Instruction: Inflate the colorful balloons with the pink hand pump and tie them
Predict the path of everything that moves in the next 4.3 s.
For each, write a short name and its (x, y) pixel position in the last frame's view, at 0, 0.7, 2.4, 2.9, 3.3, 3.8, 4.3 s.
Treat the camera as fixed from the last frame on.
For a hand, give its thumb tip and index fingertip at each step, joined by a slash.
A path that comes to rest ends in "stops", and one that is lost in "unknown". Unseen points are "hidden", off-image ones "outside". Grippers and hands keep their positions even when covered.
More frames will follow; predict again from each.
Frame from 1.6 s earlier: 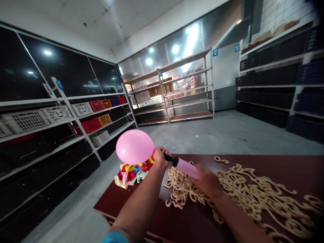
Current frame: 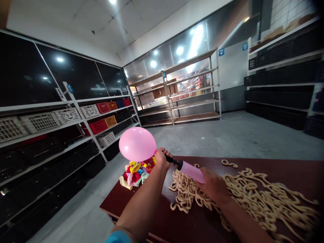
pink balloon: (137, 144) (134, 149) (182, 155) (181, 143) (184, 147) (160, 150) (186, 144)
pink hand pump: (190, 170) (191, 172) (234, 190) stops
left hand: (166, 149)/(163, 151) (164, 151)/(161, 152) (179, 176)/(176, 173) (180, 174)/(178, 174) unknown
right hand: (199, 178)/(201, 173) (198, 179)/(200, 173) (181, 172)/(183, 163) (181, 169)/(182, 169) (180, 182)/(180, 172) (185, 168)/(186, 172) (181, 175)/(183, 177)

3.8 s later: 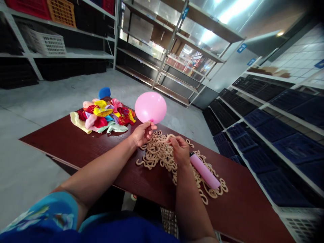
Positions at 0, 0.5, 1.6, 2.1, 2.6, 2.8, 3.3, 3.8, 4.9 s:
pink balloon: (150, 108) (185, 117) (161, 110) (174, 106) (170, 121) (170, 116) (165, 118) (164, 119) (162, 120)
beige plastic S-hook: hidden hidden (156, 132) (159, 134) (156, 134) (158, 135) (159, 137) (162, 137) (165, 141)
left hand: (152, 121)/(153, 125) (164, 136)/(164, 141) (156, 129)/(155, 131) (159, 133)/(157, 135) (155, 130)/(156, 137) (158, 133)/(158, 138) (160, 136)/(160, 142) (162, 135)/(159, 143) (165, 138)/(161, 145)
right hand: (172, 139)/(169, 141) (162, 142)/(161, 143) (165, 134)/(161, 137) (163, 135)/(158, 137) (160, 139)/(158, 138) (160, 139)/(158, 137) (161, 138)/(162, 140) (163, 138)/(163, 140) (171, 136)/(169, 136)

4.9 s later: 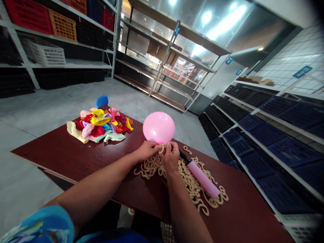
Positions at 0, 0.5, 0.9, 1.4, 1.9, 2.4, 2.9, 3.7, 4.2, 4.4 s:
pink balloon: (159, 128) (158, 129) (173, 128) (182, 126) hidden hidden hidden hidden hidden hidden
pink hand pump: (199, 175) (199, 175) (199, 175) (199, 175) (199, 175) (199, 175) (199, 175) (171, 164) (169, 160) (167, 157)
yellow balloon: (129, 124) (129, 124) (129, 124) (132, 125) (135, 127) (155, 148) (151, 144) (141, 135) (137, 133) (137, 134)
beige plastic S-hook: (163, 148) (162, 147) (157, 133) (183, 139) hidden hidden hidden hidden hidden hidden
left hand: (163, 146)/(158, 153) (162, 149)/(156, 153) (159, 136)/(158, 136) (133, 131)/(135, 128) (137, 129)/(137, 128) (154, 145)/(154, 148) (155, 139)/(159, 140) (143, 128)/(146, 125) (148, 130)/(150, 127) (148, 130)/(149, 127)
right hand: (169, 143)/(167, 144) (169, 144)/(167, 145) (167, 145)/(167, 140) (166, 145)/(169, 138) (164, 146)/(165, 137) (162, 146)/(158, 144) (172, 158)/(171, 151) (178, 178)/(181, 166) (174, 172)/(178, 160) (172, 169)/(175, 158)

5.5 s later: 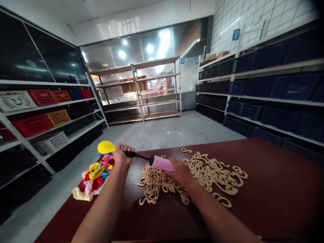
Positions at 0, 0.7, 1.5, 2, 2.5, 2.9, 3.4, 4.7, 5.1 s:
pink hand pump: (159, 162) (167, 159) (164, 159) (164, 156) (163, 160) (164, 158) (163, 160) (159, 161) (163, 157)
yellow balloon: (106, 147) (128, 145) (113, 140) (103, 128) (120, 139) (106, 132) (111, 143) (107, 141) (89, 133)
left hand: (121, 140)/(121, 150) (142, 139)/(144, 147) (132, 136)/(132, 143) (126, 130)/(123, 133) (139, 140)/(137, 144) (128, 133)/(125, 137) (134, 140)/(132, 145) (131, 140)/(130, 145) (118, 131)/(117, 137)
right hand: (166, 171)/(169, 162) (172, 167)/(175, 161) (173, 167)/(174, 161) (172, 166)/(173, 158) (171, 168)/(172, 162) (172, 166)/(173, 159) (172, 167)/(173, 161) (167, 168)/(168, 159) (171, 161)/(171, 154)

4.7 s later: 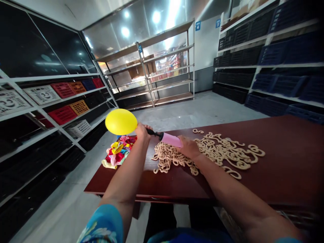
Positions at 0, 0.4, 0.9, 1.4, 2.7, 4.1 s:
yellow balloon: (122, 122) (105, 116) (128, 117) (119, 118) (122, 117) (111, 121)
left hand: (143, 121)/(142, 126) (130, 113)/(130, 119) (148, 118)/(148, 122) (141, 118)/(142, 123) (146, 117)/(146, 123) (137, 119)/(139, 125)

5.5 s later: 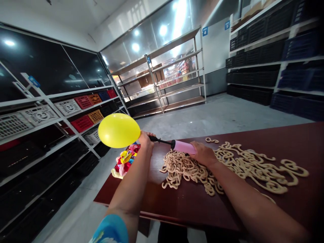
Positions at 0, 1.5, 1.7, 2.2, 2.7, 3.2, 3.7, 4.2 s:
pink hand pump: (182, 146) (182, 147) (182, 147) (180, 146) (182, 148) (200, 153) (225, 162) (225, 162)
yellow balloon: (119, 130) (124, 132) (130, 134) (103, 130) (127, 137) (120, 137) (156, 131) (202, 124)
left hand: (145, 129)/(145, 134) (149, 130)/(152, 136) (154, 132)/(156, 137) (134, 126)/(135, 132) (152, 133)/(155, 139) (149, 137)/(150, 142) unknown
right hand: (191, 152)/(191, 145) (191, 154)/(190, 147) (189, 154)/(190, 147) (190, 152)/(191, 145) (184, 154)/(188, 141) (191, 154)/(186, 146) (183, 153)/(182, 149) (190, 153)/(185, 154)

